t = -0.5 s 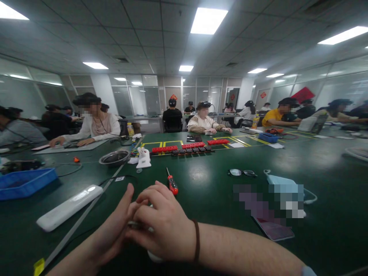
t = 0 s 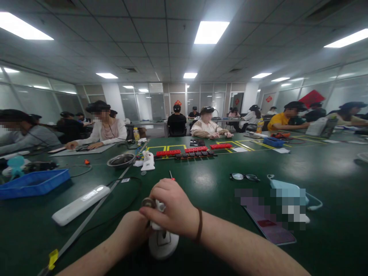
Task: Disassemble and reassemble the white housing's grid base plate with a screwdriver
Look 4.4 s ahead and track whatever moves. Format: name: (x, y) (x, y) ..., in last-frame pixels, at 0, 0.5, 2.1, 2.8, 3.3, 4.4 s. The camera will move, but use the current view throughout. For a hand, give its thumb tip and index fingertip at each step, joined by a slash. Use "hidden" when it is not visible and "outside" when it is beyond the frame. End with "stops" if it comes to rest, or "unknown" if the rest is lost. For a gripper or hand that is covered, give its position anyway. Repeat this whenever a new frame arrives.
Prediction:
white housing with grid base plate: (162, 233) (155, 192) (160, 205) (162, 202) stops
red and black screwdriver: (172, 178) (172, 178) (172, 178) (171, 180) (171, 184) (194, 148)
right hand: (143, 206)/(154, 205) (167, 185)/(167, 189) (167, 199)/(167, 193) (170, 186)/(175, 188) (174, 183)/(180, 181) (192, 153)/(186, 148)

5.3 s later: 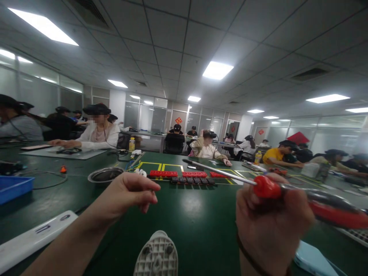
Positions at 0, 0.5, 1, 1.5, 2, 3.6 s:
red and black screwdriver: (273, 189) (252, 197) (233, 205) (240, 204) (243, 204) (244, 204)
small metal screw: hidden (163, 215) (165, 221) (164, 215) (168, 213) (169, 209)
left hand: (158, 196)/(159, 187) (159, 220)/(168, 179) (163, 223)/(176, 184) (162, 219)/(174, 181) (169, 214)/(176, 179) (167, 213)/(172, 178)

